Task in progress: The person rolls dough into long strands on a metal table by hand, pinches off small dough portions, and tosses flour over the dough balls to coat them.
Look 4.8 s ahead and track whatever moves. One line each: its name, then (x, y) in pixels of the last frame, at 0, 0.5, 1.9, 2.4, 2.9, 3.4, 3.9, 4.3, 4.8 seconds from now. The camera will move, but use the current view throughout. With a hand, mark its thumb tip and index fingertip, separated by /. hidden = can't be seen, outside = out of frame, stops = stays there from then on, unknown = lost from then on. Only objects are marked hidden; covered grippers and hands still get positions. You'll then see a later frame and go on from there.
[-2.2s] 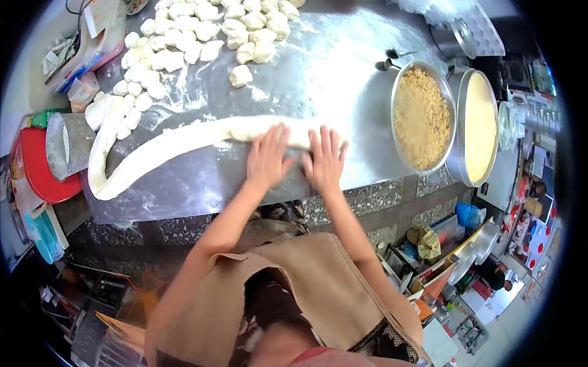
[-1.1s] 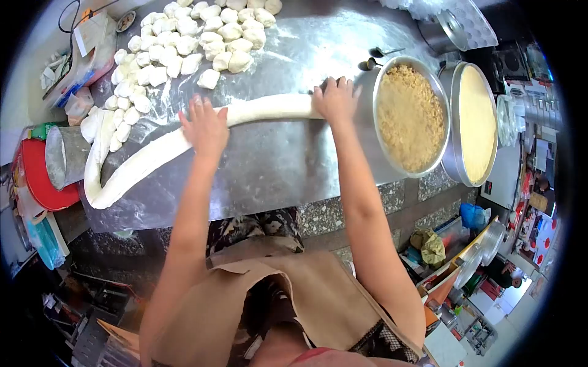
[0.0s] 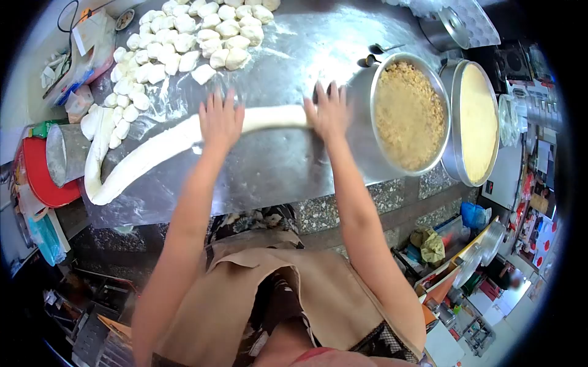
long dough strand: (179, 138) (157, 143) (147, 155) (156, 145) (137, 140) (143, 182) (138, 196) (151, 197) (165, 165)
left hand: (241, 110)/(229, 89) (207, 131)/(194, 114) (216, 154)/(206, 133) (190, 138)/(180, 120) (186, 142)/(179, 117) (170, 191)/(179, 185) (164, 212)/(171, 204) (168, 215)/(174, 203) (189, 180)/(192, 163)
right hand: (307, 106)/(325, 88) (300, 114)/(311, 96) (261, 146)/(272, 122) (296, 112)/(306, 92) (215, 127)/(220, 110) (234, 112)/(221, 116) (278, 97)/(269, 100) (327, 82)/(320, 77) (356, 17)/(354, 23)

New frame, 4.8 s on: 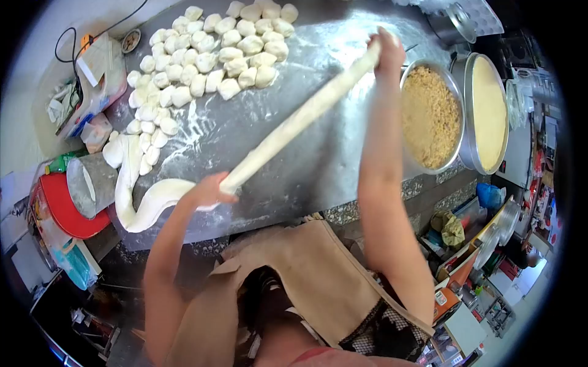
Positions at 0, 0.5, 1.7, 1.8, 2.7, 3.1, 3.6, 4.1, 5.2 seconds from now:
long dough strand: (213, 193) (197, 212) (193, 224) (196, 224) (189, 220) (179, 227) (172, 228) (165, 225) (157, 213)
small dough piece: hidden hidden hidden hidden hidden hidden (308, 126) (297, 46) (297, 46)
left hand: (234, 201)/(233, 183) (226, 207)/(231, 199) (200, 237)/(197, 222) (195, 237)/(193, 222) (226, 206)/(217, 180) (314, 147)/(303, 130) (303, 141)/(296, 133) (296, 142)/(286, 133) (281, 151)/(271, 133)
right hand: (379, 30)/(377, 34) (241, 142)/(236, 148) (338, 97)/(333, 95) (349, 97)/(342, 95) (313, 107)/(315, 107) (301, 143)/(306, 125) (288, 121)/(295, 120) (281, 148)/(280, 129) (261, 146)/(265, 130)

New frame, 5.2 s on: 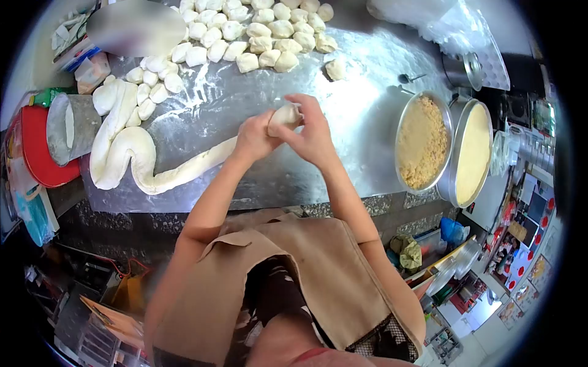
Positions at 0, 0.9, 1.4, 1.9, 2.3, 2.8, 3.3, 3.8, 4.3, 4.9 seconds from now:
long dough strand: (143, 170) (145, 161) (143, 156) (139, 146) (136, 143) (134, 138) (129, 138) (126, 138) (122, 142) (117, 146)
small dough piece: (287, 116) (324, 82) stops
small dough piece: hidden (281, 126) (277, 134) (332, 100) stops
small dough piece: hidden hidden hidden hidden (262, 131) (274, 121) (295, 72) stops
small dough piece: hidden hidden hidden hidden hidden hidden (259, 132) (287, 113) (308, 100) (308, 100)
small dough piece: hidden hidden hidden hidden hidden hidden hidden hidden (253, 138) (281, 80)
left hand: (288, 135)/(283, 115) (278, 142)/(273, 127) (274, 146)/(272, 134) (278, 142)/(269, 126) (265, 149)/(258, 129) (262, 141)/(258, 133) (260, 150)/(253, 133) (261, 154)/(256, 142) (250, 155)/(244, 138) (242, 148)/(237, 142)
right hand: (276, 124)/(284, 110) (273, 137)/(282, 123) (262, 128)/(270, 126) (266, 151)/(268, 126) (254, 139)/(266, 127) (258, 109)/(266, 107) (241, 144)/(248, 132) (274, 102)/(282, 106) (232, 150)/(239, 135) (260, 114)/(272, 89)

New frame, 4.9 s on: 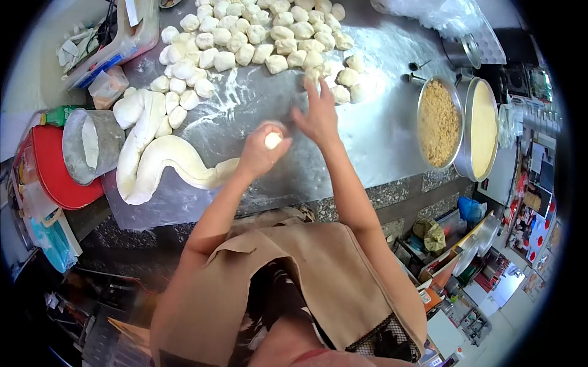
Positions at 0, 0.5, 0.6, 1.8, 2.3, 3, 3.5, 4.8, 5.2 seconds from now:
long dough strand: (156, 154) (156, 156) (152, 161) (147, 167) (143, 171) (143, 177) (141, 181) (138, 183) (135, 189)
small dough piece: hidden (281, 136) (280, 139) (322, 111) stops
small dough piece: hidden hidden hidden (269, 135) (289, 84) (288, 89) stops
small dough piece: hidden hidden hidden hidden hidden (257, 138) (305, 111) stops
small dough piece: hidden hidden hidden hidden hidden hidden hidden (253, 104) (258, 70)
left hand: (290, 143)/(283, 138) (282, 154)/(282, 138) (280, 151)/(279, 136) (268, 151)/(264, 139) (264, 149)/(259, 145) (259, 153)/(255, 141) (262, 163)/(255, 154) (241, 147)/(235, 137) (235, 141)/(231, 136)
right hand: (299, 111)/(308, 86) (270, 140)/(276, 128) (266, 139)/(271, 129) (254, 135)/(263, 127) (277, 87)/(283, 71) (249, 138)/(258, 120) (289, 109)/(303, 96) (237, 103)/(244, 99) (232, 150)/(232, 115)

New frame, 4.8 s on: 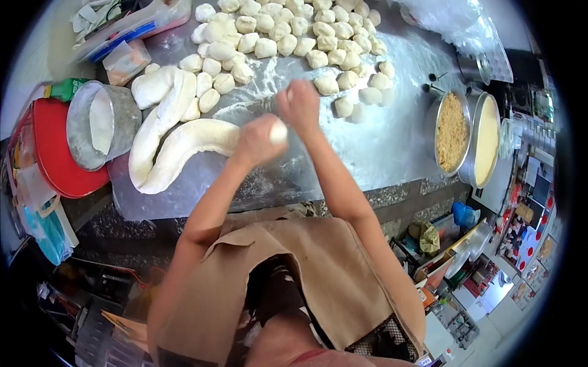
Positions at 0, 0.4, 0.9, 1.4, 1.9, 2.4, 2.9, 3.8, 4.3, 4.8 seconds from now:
long dough strand: (164, 171) (159, 177) (158, 179) (159, 179) (161, 178) (162, 178) (259, 166) (195, 182) (235, 172) (263, 156)
small dough piece: (294, 96) (300, 63) stops
small dough piece: hidden hidden (283, 124) (280, 125) (304, 91) (309, 89) stops
left hand: (285, 138)/(279, 128) (281, 132)/(276, 126) (281, 140)/(274, 118) (282, 135)/(277, 121) (293, 149)/(285, 141) (247, 158)/(240, 123) (295, 177)/(308, 148) (182, 194)/(174, 165) (267, 175)/(258, 148) (221, 161)/(212, 141)
right hand: (281, 93)/(288, 89) (274, 141)/(276, 105) (278, 134)/(280, 115) (269, 125)/(278, 115) (292, 89)/(301, 78) (259, 155)/(263, 133) (405, 156)/(411, 153) (301, 182)/(313, 173) (322, 172)/(335, 152) (353, 137)/(362, 132)

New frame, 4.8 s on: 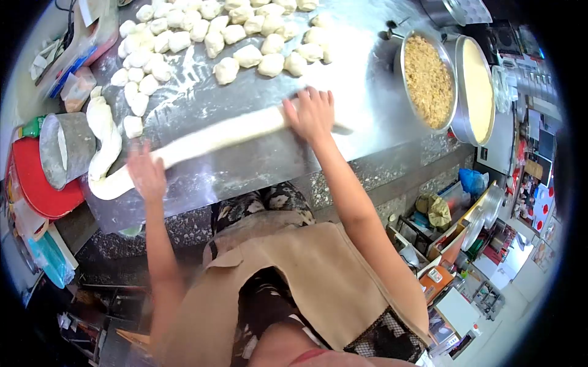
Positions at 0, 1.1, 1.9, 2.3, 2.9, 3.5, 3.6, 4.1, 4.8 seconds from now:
long dough strand: (188, 147) (204, 127) (165, 145) (152, 210) (120, 181) (156, 182) (159, 181) (174, 183) (178, 164)
left hand: (160, 161)/(145, 143) (241, 112)/(232, 92) (207, 136)/(197, 119) (152, 218)/(162, 218) (99, 205)/(92, 197) (258, 175)/(256, 159) (259, 176)/(257, 161) (249, 186)/(248, 168) (253, 150)/(242, 124)
right hand: (287, 103)/(300, 96) (335, 95)/(339, 79) (283, 137)/(285, 137) (254, 120)/(245, 118) (315, 125)/(303, 112) (337, 121)/(324, 115) (343, 119)/(331, 115) (373, 112)/(365, 110) (248, 145)/(258, 119)

